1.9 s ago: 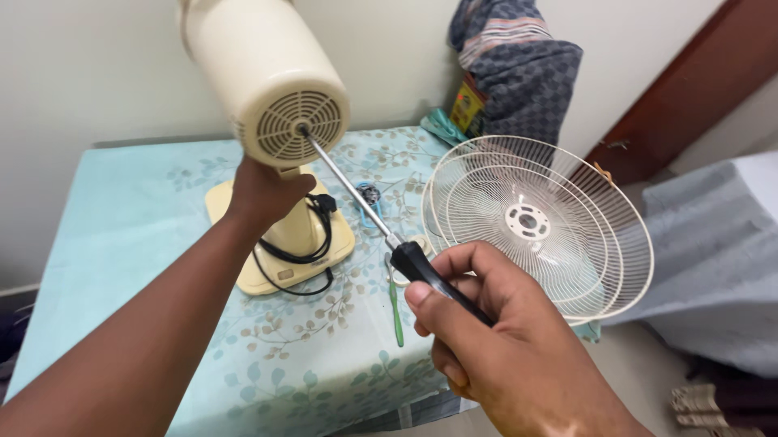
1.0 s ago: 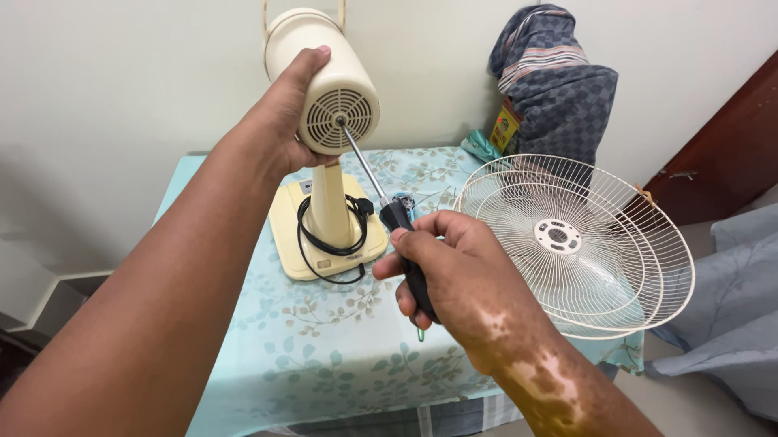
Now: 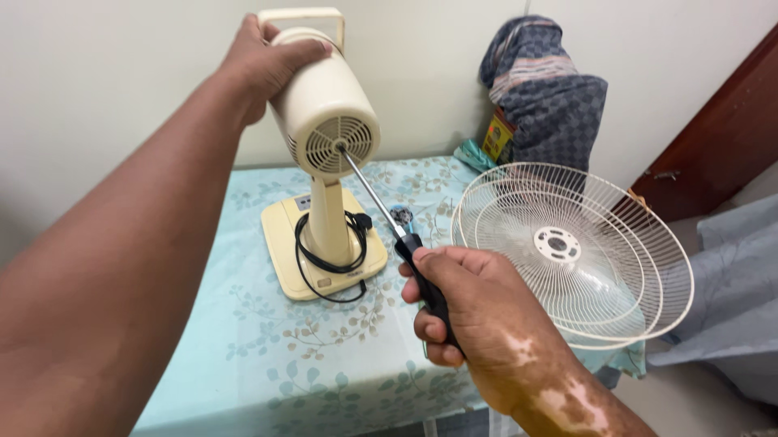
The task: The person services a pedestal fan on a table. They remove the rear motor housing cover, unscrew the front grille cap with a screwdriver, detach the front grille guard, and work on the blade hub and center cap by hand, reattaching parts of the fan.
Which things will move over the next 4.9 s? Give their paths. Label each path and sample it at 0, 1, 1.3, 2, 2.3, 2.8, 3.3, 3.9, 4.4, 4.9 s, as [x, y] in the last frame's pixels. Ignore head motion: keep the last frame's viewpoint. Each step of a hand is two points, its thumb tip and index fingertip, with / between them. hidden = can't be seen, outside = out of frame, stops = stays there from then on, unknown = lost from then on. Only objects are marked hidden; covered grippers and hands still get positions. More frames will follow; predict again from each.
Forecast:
black-handled screwdriver: [406, 244] [414, 236] [419, 237] [411, 248] [412, 241] [403, 257] [396, 250] [396, 256] [392, 263] [399, 257]
right hand: [420, 251]/[421, 290] [439, 235]/[418, 258] [433, 246]/[435, 267] [429, 242]/[418, 273] [440, 225]/[420, 262] [411, 243]/[405, 296] [416, 241]/[417, 269] [400, 237]/[384, 284] [403, 243]/[386, 282] [399, 227]/[401, 268]

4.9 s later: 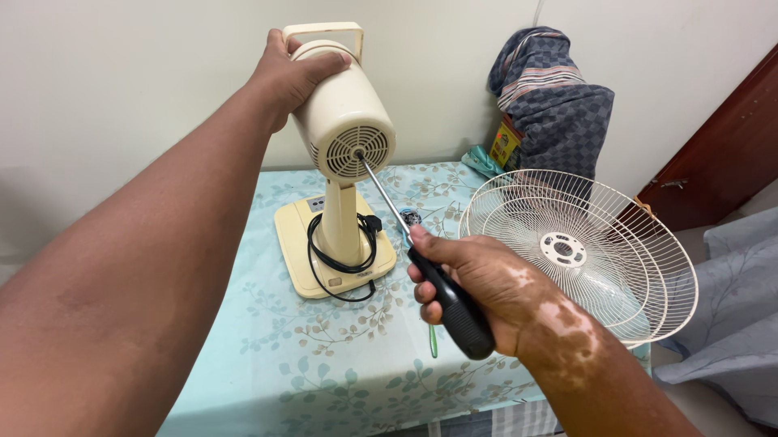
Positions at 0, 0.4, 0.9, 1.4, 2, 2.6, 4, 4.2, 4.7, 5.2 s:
right hand: [417, 225]/[418, 263] [424, 228]/[413, 263] [420, 228]/[414, 271] [400, 238]/[411, 275] [395, 248]/[411, 277] [386, 254]/[412, 283] [408, 235]/[418, 286] [393, 258]/[412, 287] [422, 233]/[410, 281] [413, 239]/[417, 279]

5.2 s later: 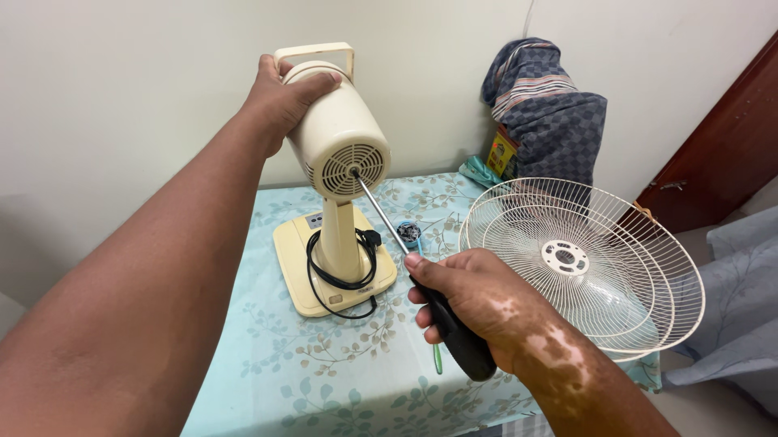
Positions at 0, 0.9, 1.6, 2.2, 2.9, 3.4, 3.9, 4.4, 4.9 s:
right hand: [410, 258]/[416, 299] [407, 257]/[410, 303] [400, 262]/[413, 304] [393, 267]/[417, 300] [395, 270]/[420, 301] [418, 249]/[417, 299] [388, 266]/[418, 303] [416, 250]/[405, 300] [400, 267]/[410, 303]

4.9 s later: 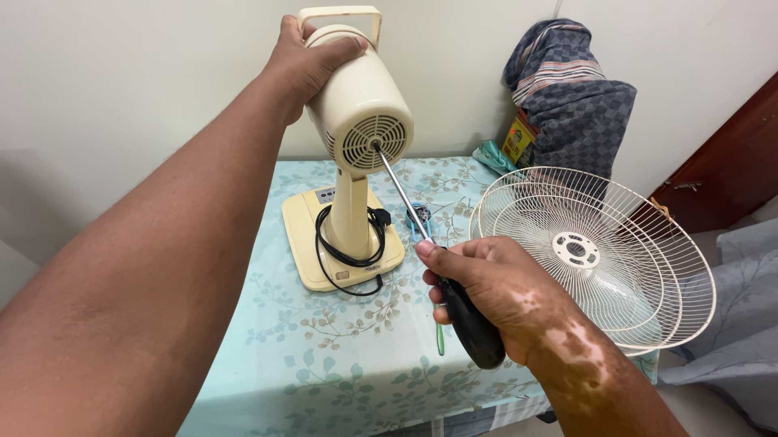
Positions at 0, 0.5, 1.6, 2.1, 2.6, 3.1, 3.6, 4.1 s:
black-handled screwdriver: [433, 250] [435, 250] [430, 249] [427, 242] [407, 246] [381, 246] [423, 259] [464, 260]
left hand: [364, 47]/[317, 24] [364, 47]/[318, 27] [363, 49]/[313, 22] [363, 48]/[317, 26] [361, 47]/[314, 18] [261, 52]/[267, 63] [349, 195]/[361, 212] [445, 241]/[471, 276]
right hand: [421, 244]/[429, 282] [410, 243]/[435, 281] [435, 228]/[431, 278] [431, 212]/[425, 259] [425, 216]/[406, 263] [404, 232]/[394, 276] [433, 258]/[429, 293] [460, 270]/[460, 285]

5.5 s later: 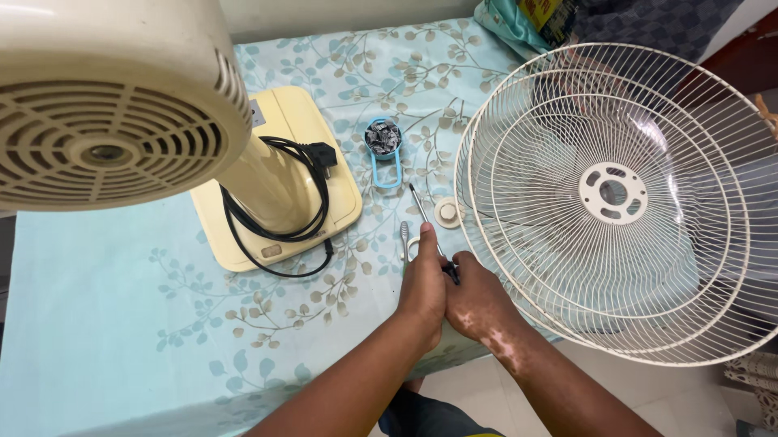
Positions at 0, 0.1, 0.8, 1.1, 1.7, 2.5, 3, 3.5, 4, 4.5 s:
cream table fan body: [207, 146] [207, 146] [207, 146] [207, 146] [192, 133] [183, 140] [154, 133] [167, 96] [119, 100] [129, 114]
black-handled screwdriver: [442, 255] [444, 253] [454, 273] [446, 283] [366, 329] stops
left hand: [423, 229]/[454, 262] [423, 228]/[455, 261] [393, 235]/[419, 252] [352, 239]/[383, 251] [244, 210]/[219, 217] [173, 175]/[167, 106] [148, 180]/[184, 101] [121, 109]/[112, 46] [70, 87]/outside [108, 92]/[31, 67]
right hand: [437, 274]/[457, 261] [440, 274]/[452, 269] [436, 271]/[452, 252] [415, 271]/[436, 247] [295, 198]/[330, 161] [134, 223]/[165, 170] [68, 184]/[82, 138] [155, 144]/[163, 88] [150, 132]/[114, 69] [145, 122]/[104, 50]

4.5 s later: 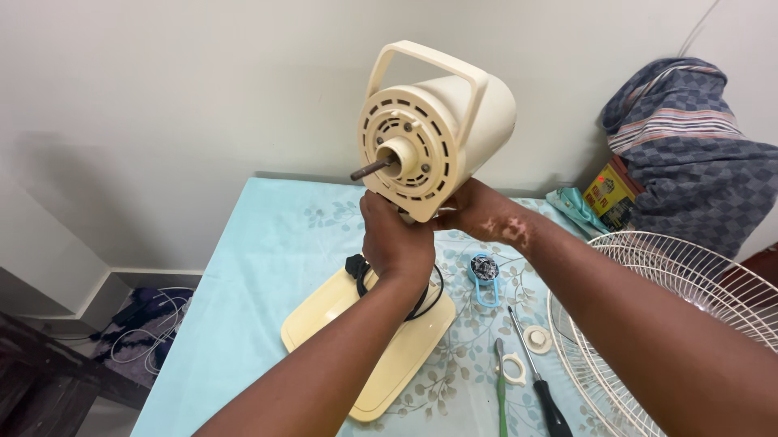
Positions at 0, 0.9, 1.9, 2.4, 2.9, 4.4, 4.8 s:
cream table fan body: [411, 218] [404, 225] [426, 225] [420, 225] [421, 228] stops
left hand: [425, 207]/[393, 190] [418, 235]/[415, 211] [422, 221]/[411, 187] [364, 166]/[357, 149] [398, 122]/[403, 93] [380, 92]/[407, 84] [382, 88]/[411, 85]
right hand: [424, 224]/[410, 188] [392, 233]/[424, 205] [407, 238]/[405, 215] [465, 168]/[449, 179] [501, 98]/[453, 103] [529, 90]/[467, 91] [527, 93]/[467, 94]

